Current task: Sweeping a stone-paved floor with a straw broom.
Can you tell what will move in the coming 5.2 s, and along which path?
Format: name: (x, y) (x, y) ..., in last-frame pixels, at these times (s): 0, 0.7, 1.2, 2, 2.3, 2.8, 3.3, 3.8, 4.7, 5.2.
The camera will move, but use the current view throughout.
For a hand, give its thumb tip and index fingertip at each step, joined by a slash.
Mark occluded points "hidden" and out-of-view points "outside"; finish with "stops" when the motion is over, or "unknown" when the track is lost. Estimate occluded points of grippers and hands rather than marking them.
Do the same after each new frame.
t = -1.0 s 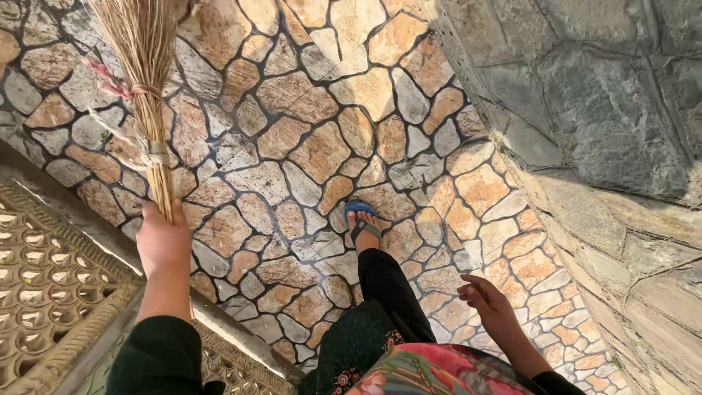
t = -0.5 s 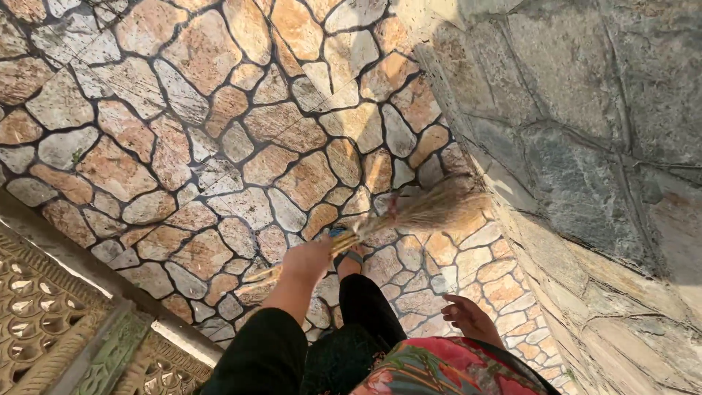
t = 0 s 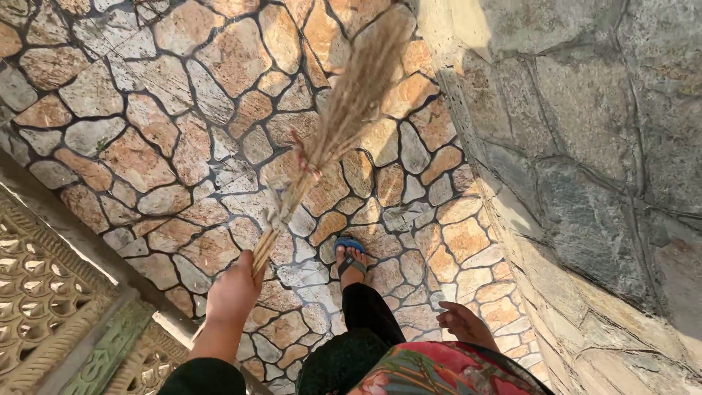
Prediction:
straw broom: (311, 167) (255, 133) (266, 251) (259, 44) (349, 302) (209, 42) (304, 319) (267, 224) (315, 14) (236, 222)
left hand: (263, 266)/(248, 265) (310, 253)/(305, 256) (380, 357)/(373, 339) (401, 388)/(401, 374) (409, 377)/(405, 363) (432, 383)/(429, 370) outside/(450, 384) (452, 366)/(446, 354) (381, 352)/(376, 338) (270, 339)/(272, 323)
right hand: (450, 315)/(442, 306) (401, 265)/(399, 231) (392, 293)/(375, 246) (379, 70)/(346, 52) (439, 260)/(406, 274) (321, 79)/(288, 51) (352, 272)/(342, 281) (372, 212)/(334, 210) outside (314, 163)/(282, 187)

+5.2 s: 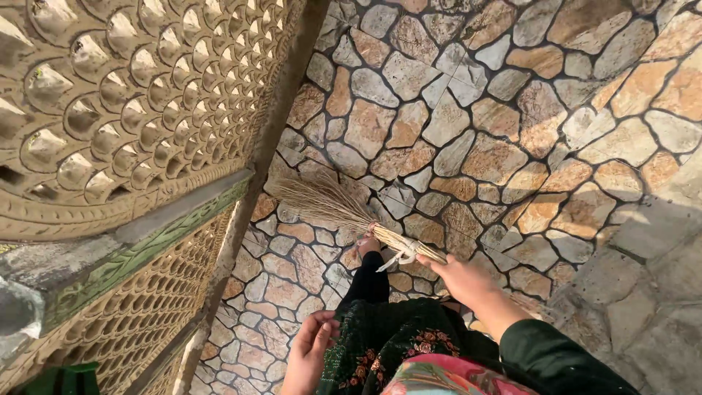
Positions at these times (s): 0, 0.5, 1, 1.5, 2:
straw broom: (371, 228) (392, 174) outside (501, 21) outside
left hand: (327, 323)/(333, 313) (292, 299)/(300, 290) (295, 255)/(303, 250) (358, 210)/(365, 209) (423, 76)/(413, 81)
right hand: (458, 265)/(422, 249) (458, 261)/(442, 229) (534, 81)/(536, 52) (547, 101)/(539, 73) (388, 113)/(446, 86)

